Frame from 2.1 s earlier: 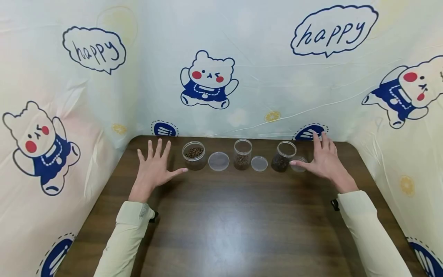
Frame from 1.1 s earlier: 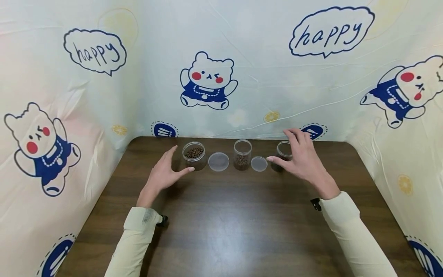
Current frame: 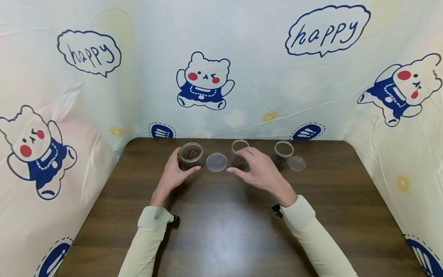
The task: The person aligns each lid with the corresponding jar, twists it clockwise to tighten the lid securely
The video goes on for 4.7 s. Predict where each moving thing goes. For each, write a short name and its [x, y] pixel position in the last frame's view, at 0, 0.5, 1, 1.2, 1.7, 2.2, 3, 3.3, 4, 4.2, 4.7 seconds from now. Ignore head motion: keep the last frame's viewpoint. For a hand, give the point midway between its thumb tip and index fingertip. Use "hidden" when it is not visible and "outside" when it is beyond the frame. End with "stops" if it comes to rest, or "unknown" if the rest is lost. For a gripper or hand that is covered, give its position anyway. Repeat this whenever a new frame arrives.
wide clear jar of coffee beans: [191, 157] [191, 157] [191, 156] [192, 157] [192, 156] [192, 156] [192, 156] [191, 157] [188, 160] [188, 162] [198, 166]
large translucent round lid: [217, 162] [217, 162] [217, 162] [217, 162] [215, 161] [215, 162] [214, 162] [213, 161] [211, 167] [211, 171] [221, 182]
left hand: [184, 157] [186, 155] [183, 154] [184, 154] [187, 154] [186, 154] [186, 154] [186, 155] [183, 158] [185, 160] [195, 165]
right hand: [226, 163] [211, 165] [204, 165] [203, 165] [202, 162] [203, 160] [205, 158] [204, 158] [202, 167] [202, 172] [212, 183]

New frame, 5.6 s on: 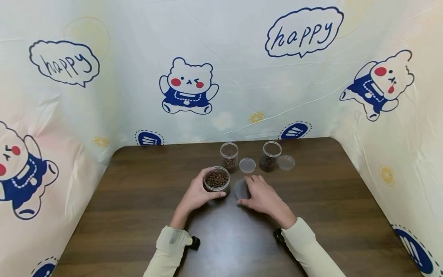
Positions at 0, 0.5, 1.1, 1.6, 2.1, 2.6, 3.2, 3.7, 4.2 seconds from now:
wide clear jar of coffee beans: [217, 182] [226, 187] stops
large translucent round lid: [243, 190] [252, 192] [251, 192] [252, 193] [253, 191] [256, 188] [255, 190] [256, 187] [244, 180]
left hand: [214, 181] [224, 187] stops
right hand: [234, 189] [243, 191] [243, 192] [247, 194] [248, 194] [250, 186] [247, 190] [248, 186] [237, 180]

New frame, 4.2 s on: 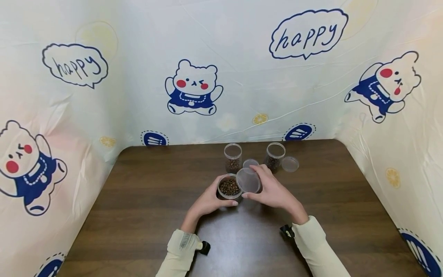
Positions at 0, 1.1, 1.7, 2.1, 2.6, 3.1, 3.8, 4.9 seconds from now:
large translucent round lid: [248, 181] [231, 185] stops
right hand: [240, 181] [223, 184] [223, 185] [223, 185] [222, 187] [223, 185] [223, 185] [217, 186]

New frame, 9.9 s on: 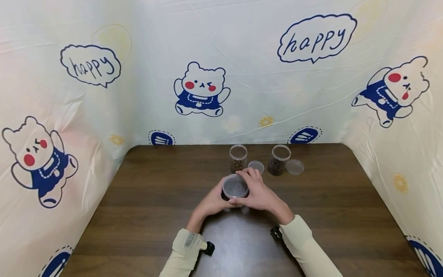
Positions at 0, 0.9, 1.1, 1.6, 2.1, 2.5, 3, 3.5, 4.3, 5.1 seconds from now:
wide clear jar of coffee beans: [235, 189] [234, 189] [235, 190] [235, 190] [236, 191] [235, 190] [233, 188] [221, 182] [204, 168] [195, 163]
large translucent round lid: [235, 186] [235, 186] [235, 186] [235, 186] [236, 187] [235, 187] [233, 184] [221, 178] [203, 164] [195, 159]
left hand: [231, 189] [230, 190] [230, 190] [229, 190] [226, 192] [225, 192] [223, 189] [212, 182] [195, 169] [185, 164]
right hand: [226, 187] [227, 188] [228, 187] [231, 188] [232, 190] [232, 190] [230, 189] [218, 181] [202, 167] [193, 161]

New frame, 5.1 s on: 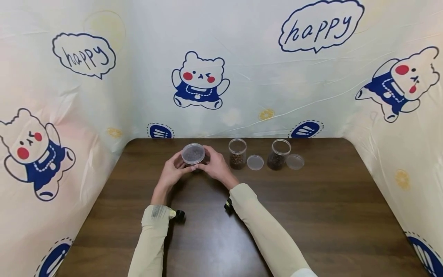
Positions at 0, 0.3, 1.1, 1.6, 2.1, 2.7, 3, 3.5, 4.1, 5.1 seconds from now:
left hand: [183, 158] [183, 158] [182, 158] [181, 158] [182, 153] [203, 151] [216, 153] [224, 153] [229, 155] [234, 153]
right hand: [191, 156] [191, 155] [191, 155] [191, 156] [199, 161] [228, 164] [241, 167] [242, 164] [241, 161] [243, 160]

